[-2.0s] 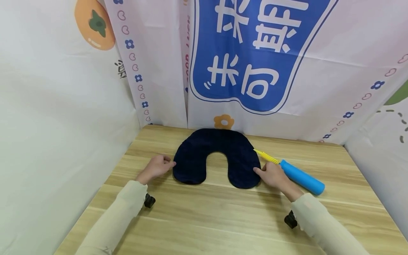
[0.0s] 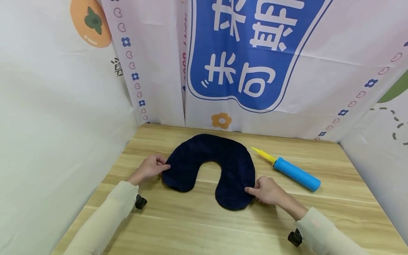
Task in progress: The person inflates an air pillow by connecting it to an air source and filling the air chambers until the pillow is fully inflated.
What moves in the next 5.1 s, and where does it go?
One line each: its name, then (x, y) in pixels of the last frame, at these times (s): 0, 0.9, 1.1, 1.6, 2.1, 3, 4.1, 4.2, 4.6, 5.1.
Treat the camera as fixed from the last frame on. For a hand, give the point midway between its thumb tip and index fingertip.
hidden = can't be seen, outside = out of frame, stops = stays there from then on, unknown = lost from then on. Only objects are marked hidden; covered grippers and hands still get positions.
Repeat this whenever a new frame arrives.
navy U-shaped inflatable neck pillow: (213, 149) (213, 148) (218, 149) (221, 152) (226, 154) (231, 168) (234, 175) (234, 175) (233, 178) (231, 189)
left hand: (163, 166) (161, 168) (162, 162) (162, 167) (163, 163) (175, 186) (169, 187) (167, 191) (167, 184) (166, 175)
right hand: (246, 193) (246, 176) (244, 183) (248, 170) (247, 170) (243, 172) (246, 183) (245, 178) (246, 174) (248, 193)

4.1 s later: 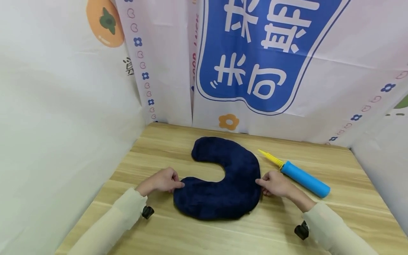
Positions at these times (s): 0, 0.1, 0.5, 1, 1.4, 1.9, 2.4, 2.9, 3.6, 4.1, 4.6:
navy U-shaped inflatable neck pillow: (242, 177) (242, 177) (240, 180) (238, 191) (234, 189) (228, 175) (229, 175) (228, 175) (227, 174) (228, 171) (228, 169)
left hand: (176, 186) (173, 190) (173, 183) (173, 174) (170, 176) (169, 161) (170, 166) (203, 188) (208, 197) (211, 185) (212, 185)
right hand: (253, 186) (252, 181) (253, 177) (255, 196) (251, 188) (243, 176) (240, 188) (223, 203) (215, 207) (214, 195) (214, 186)

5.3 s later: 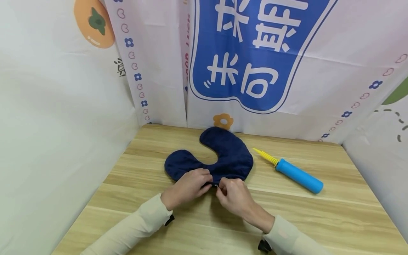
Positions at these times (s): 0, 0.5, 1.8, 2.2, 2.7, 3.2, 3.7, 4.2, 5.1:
navy U-shaped inflatable neck pillow: (222, 169) (220, 169) (211, 169) (205, 174) (205, 174) (206, 175) (206, 178) (206, 180) (206, 182)
left hand: (205, 185) (201, 184) (201, 182) (217, 182) (217, 178) (218, 182) (214, 191) (194, 199) (183, 188)
right hand: (214, 190) (226, 186) (233, 176) (228, 179) (236, 177) (239, 172) (240, 175) (230, 179) (229, 175)

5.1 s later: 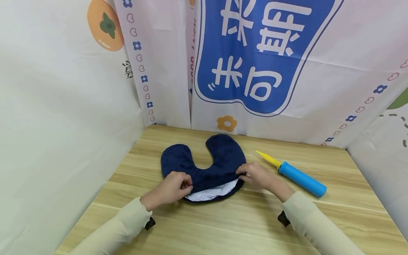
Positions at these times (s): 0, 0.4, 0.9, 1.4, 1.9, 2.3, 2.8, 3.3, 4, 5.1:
left hand: (186, 188) (183, 181) (183, 179) (208, 181) (211, 181) (210, 181) (210, 182) (212, 180) (214, 178) (216, 178)
right hand: (231, 176) (228, 168) (225, 169) (225, 169) (218, 174) (212, 187) (212, 185) (210, 181) (211, 178) (297, 178)

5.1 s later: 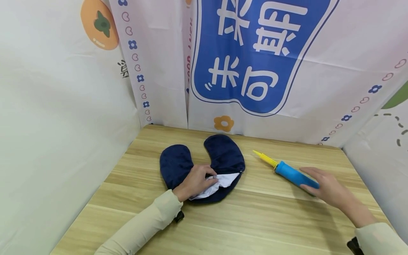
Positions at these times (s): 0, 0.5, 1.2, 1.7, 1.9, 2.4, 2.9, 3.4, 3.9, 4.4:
blue hand pump with yellow nozzle: (293, 176) (292, 175) (283, 167) (266, 164) (261, 167) (259, 173) (258, 177) (258, 178) (254, 184) (249, 185)
left hand: (213, 178) (213, 176) (213, 170) stops
right hand: (294, 178) (291, 178) (282, 170) (266, 167) (262, 169) (259, 175) (258, 179) (258, 181) (257, 191) (254, 193)

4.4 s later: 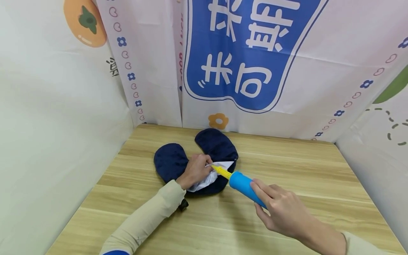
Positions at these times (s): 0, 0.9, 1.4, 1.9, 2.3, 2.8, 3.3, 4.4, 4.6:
navy U-shaped inflatable neck pillow: (203, 174) (201, 174) (201, 174) (199, 171) (194, 166) (193, 167) (191, 165) (191, 165) (188, 163)
blue hand pump with yellow nozzle: (244, 185) (236, 187) (238, 186) (238, 184) (232, 180) (233, 182) (233, 184) (223, 186) (221, 184)
left hand: (208, 167) (203, 164) (203, 164) (201, 160) (197, 155) (196, 159) (206, 174) (207, 163) (206, 163)
right hand: (248, 193) (237, 196) (240, 193) (241, 190) (234, 186) (234, 185) (235, 188) (222, 189) (220, 188)

